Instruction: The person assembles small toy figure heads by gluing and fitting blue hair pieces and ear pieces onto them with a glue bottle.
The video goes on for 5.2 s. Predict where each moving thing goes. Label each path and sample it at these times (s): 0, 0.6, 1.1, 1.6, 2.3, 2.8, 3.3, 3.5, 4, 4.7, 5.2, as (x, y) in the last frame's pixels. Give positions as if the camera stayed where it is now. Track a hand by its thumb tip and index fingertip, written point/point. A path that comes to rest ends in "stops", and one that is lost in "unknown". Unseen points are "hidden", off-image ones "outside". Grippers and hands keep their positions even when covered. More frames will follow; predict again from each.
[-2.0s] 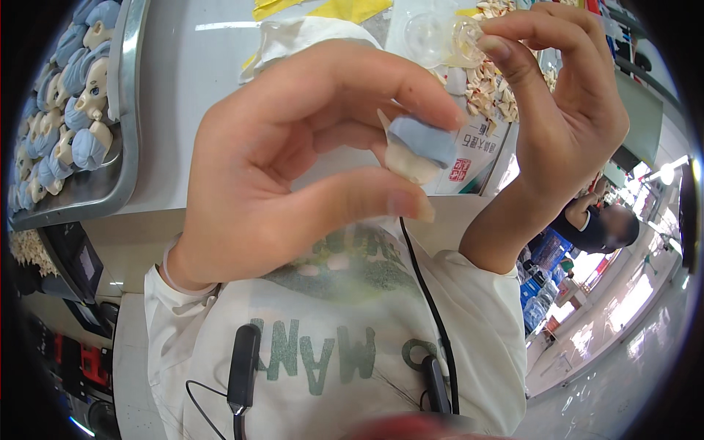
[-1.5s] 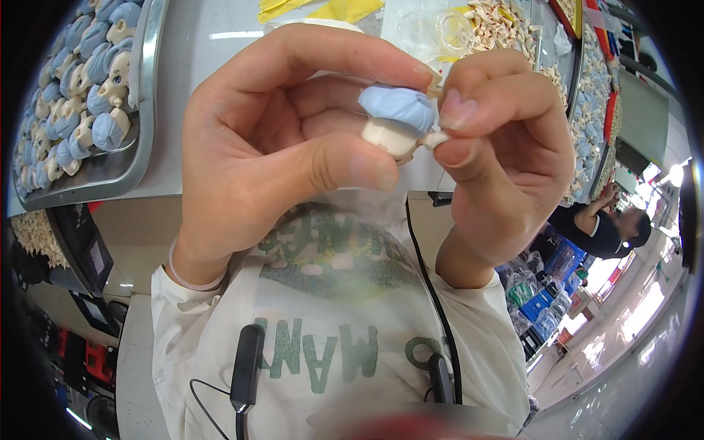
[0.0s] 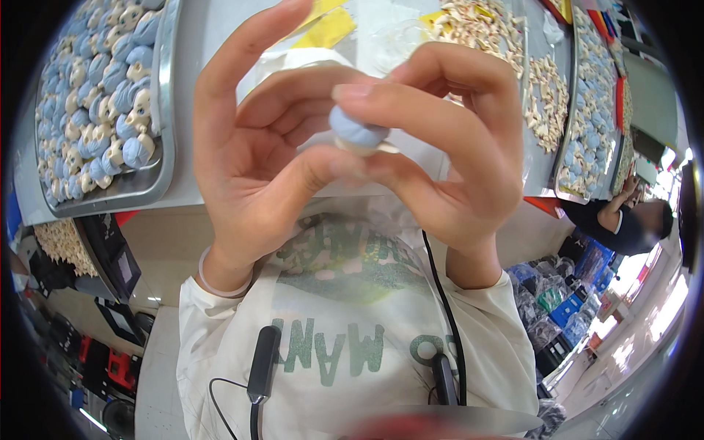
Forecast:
blue-haired toy head: (359, 129) (389, 139) (584, 134) (588, 133) hidden hidden hidden hidden hidden hidden hidden
blue-haired toy head: hidden hidden hidden hidden hidden (82, 132) (65, 137) (89, 166) (347, 122) (366, 120) (383, 130)
small pointed toy ear: hidden hidden hidden hidden hidden hidden hidden hidden (516, 56) (419, 47) (489, 97)
left hand: (390, 170)/(273, 15) (363, 142)/(332, 55) (363, 159)/(367, 116) (309, 182)/(317, 149) (106, 110)/(91, 80) (98, 129)/(90, 114) (78, 133)/(67, 123) (99, 192)/(74, 140) (383, 197)/(349, 92) (378, 174)/(365, 93) (380, 197)/(373, 96)
right hand: (369, 159)/(374, 103) (368, 163)/(380, 139) (586, 130)/(586, 119) (589, 127)/(590, 115) (550, 101)/(553, 97) (572, 100)/(574, 90) (584, 113)/(584, 103) (585, 120)/(589, 112) (519, 61)/(533, 41) (443, 41)/(438, 21) (480, 107)/(499, 79)

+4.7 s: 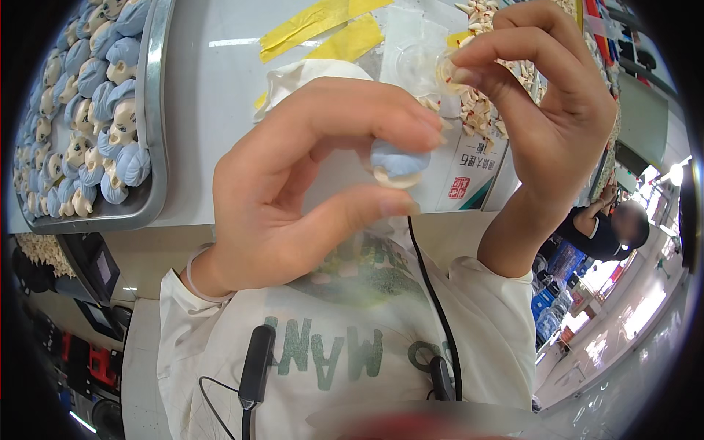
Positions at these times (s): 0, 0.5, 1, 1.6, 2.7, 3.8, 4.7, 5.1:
blue-haired toy head: (399, 163) (419, 178) (409, 185) (390, 175) (399, 169) (393, 166) (402, 165) (392, 174)
small pointed toy ear: (450, 73) (521, 150) (430, 205) (417, 180) (422, 180) (383, 186) (367, 159) hidden
small pointed toy ear: hidden hidden hidden hidden hidden (528, 107) (460, 80) (477, 196)
left hand: (403, 217)/(406, 136) (409, 248)/(410, 136) (414, 241)/(419, 150) (397, 213)/(400, 136) (406, 209)/(402, 135) (400, 220)/(408, 134) (407, 224)/(407, 135) (396, 272)/(384, 110)
right hand: (475, 69)/(479, 51) (513, 161)/(533, 132) (425, 219)/(459, 192) (475, 157)/(499, 141) (555, 100)/(560, 91) (543, 97)/(548, 84) (480, 67)/(484, 58) (463, 232)/(502, 175)

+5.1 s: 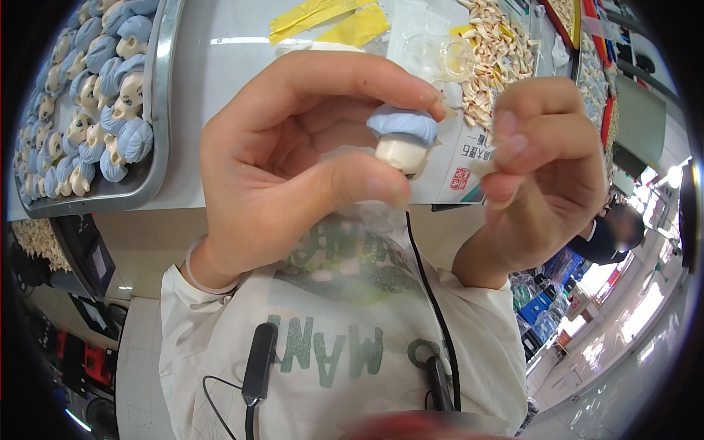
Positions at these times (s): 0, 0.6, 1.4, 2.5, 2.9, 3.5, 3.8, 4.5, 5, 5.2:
blue-haired toy head: (403, 139) (409, 177) (428, 172) (584, 142) hidden hidden hidden hidden hidden hidden
small pointed toy ear: (483, 168) (439, 175) (449, 171) hidden hidden hidden hidden hidden hidden hidden
blue-haired toy head: hidden hidden hidden hidden hidden (131, 81) (118, 79) (173, 191) (379, 138) (403, 137)
small pointed toy ear: hidden hidden hidden hidden hidden hidden hidden (549, 98) (463, 48) (457, 65)
left hand: (408, 236)/(393, 84) (407, 237)/(404, 140) (399, 192)/(411, 142) unknown
right hand: (471, 202)/(506, 151) (420, 179)/(454, 171) (419, 218)/(453, 123) (584, 142)/(590, 130) (565, 128)/(572, 118) (559, 117)/(560, 104) (574, 128)/(576, 114) (560, 102)/(565, 87) (492, 63)/(491, 42) (494, 65)/(487, 45)

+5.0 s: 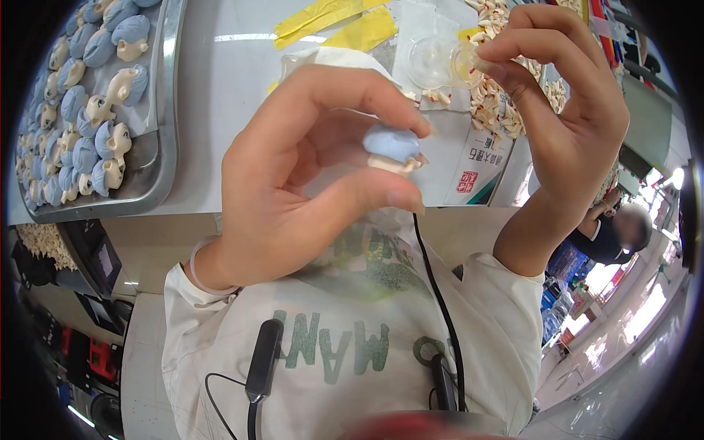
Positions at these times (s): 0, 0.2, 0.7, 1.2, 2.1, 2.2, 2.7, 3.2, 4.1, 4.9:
blue-haired toy head: (393, 150) (416, 148) (407, 148) (416, 169) (409, 187) (411, 194) (412, 176) (400, 164) (401, 152) (395, 142)
small pointed toy ear: (475, 54) (469, 72) (505, 162) (472, 191) (433, 192) (433, 199) (435, 180) (409, 174) (392, 163) (367, 141)
left hand: (426, 208)/(408, 113) (423, 191)/(419, 109) (430, 207)/(427, 122) (423, 225)/(425, 134) (417, 238)/(422, 149) (417, 243)/(424, 158) (420, 238)/(426, 144) (413, 210)/(418, 131) (411, 189)/(407, 117) (409, 169)/(405, 102)
right hand: (505, 70)/(504, 49) (506, 71)/(501, 53) (509, 168)/(530, 147) (480, 204)/(490, 172) (421, 196)/(454, 186) (420, 200)/(454, 190) (428, 184)/(457, 169) (548, 124)/(557, 104) (540, 90)/(545, 80) (545, 148)/(555, 130)

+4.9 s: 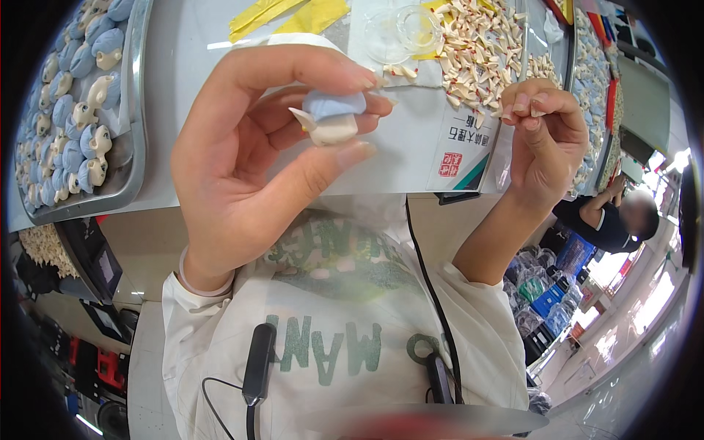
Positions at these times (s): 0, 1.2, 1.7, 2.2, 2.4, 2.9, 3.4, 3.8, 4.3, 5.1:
blue-haired toy head: (332, 117) (341, 119) (303, 105) (346, 130) (354, 162) (367, 165) (586, 140) hidden hidden hidden
small pointed toy ear: (301, 119) (307, 110) (268, 94) hidden hidden hidden hidden hidden hidden hidden
small pointed toy ear: (536, 110) (425, 30) (430, 123) (390, 135) (397, 167) (403, 181) hidden hidden hidden hidden
left hand: (356, 146)/(334, 72) (356, 187)/(333, 87) (311, 186)/(306, 49) (339, 203)/(323, 83) (352, 212)/(340, 113) (348, 238)/(322, 41) (336, 164)/(336, 87) (316, 135)/(322, 72) unknown
right hand: (528, 118)/(537, 97) (457, 23)/(460, 11) (420, 121)/(462, 74) (365, 155)/(407, 132) (371, 171)/(423, 168) (354, 213)/(394, 127) (586, 137)/(590, 124) (596, 115)/(605, 106) (591, 122)/(598, 109) (543, 87)/(545, 80)

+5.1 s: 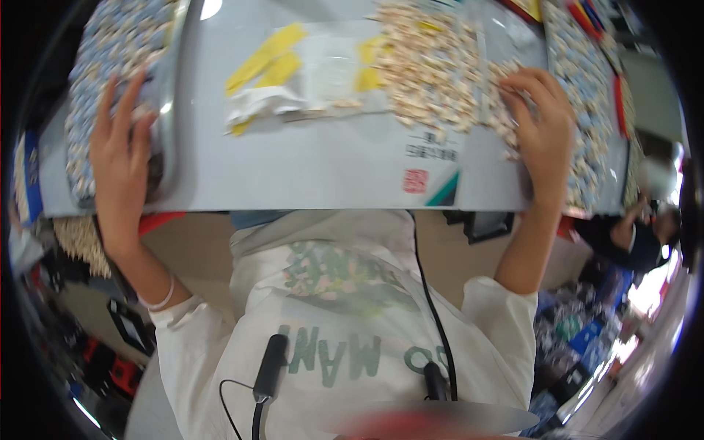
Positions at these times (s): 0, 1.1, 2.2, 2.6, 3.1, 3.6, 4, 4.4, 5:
blue-haired toy head: hidden (118, 130) (261, 149) (280, 156) (294, 157) (289, 160) (251, 143) (271, 152) (322, 168)
small pointed toy ear: hidden hidden hidden (514, 61) (443, 40) (362, 70) (351, 61) (363, 139) (334, 180)
left hand: (141, 114)/(138, 77) (138, 129)/(125, 106) (274, 189)/(272, 128) (288, 194)/(285, 137) (298, 190)/(295, 133) (298, 199)/(285, 137) (265, 194)/(252, 119) (277, 189)/(280, 117) (334, 204)/(316, 138)
right hand: (515, 92)/(515, 84) (546, 98)/(541, 77) (537, 57)/(528, 41) (506, 59)/(510, 48) (440, 46)/(456, 23) (374, 66)/(366, 47) (368, 60)/(360, 43) (352, 149)/(391, 114) (337, 183)/(354, 162)

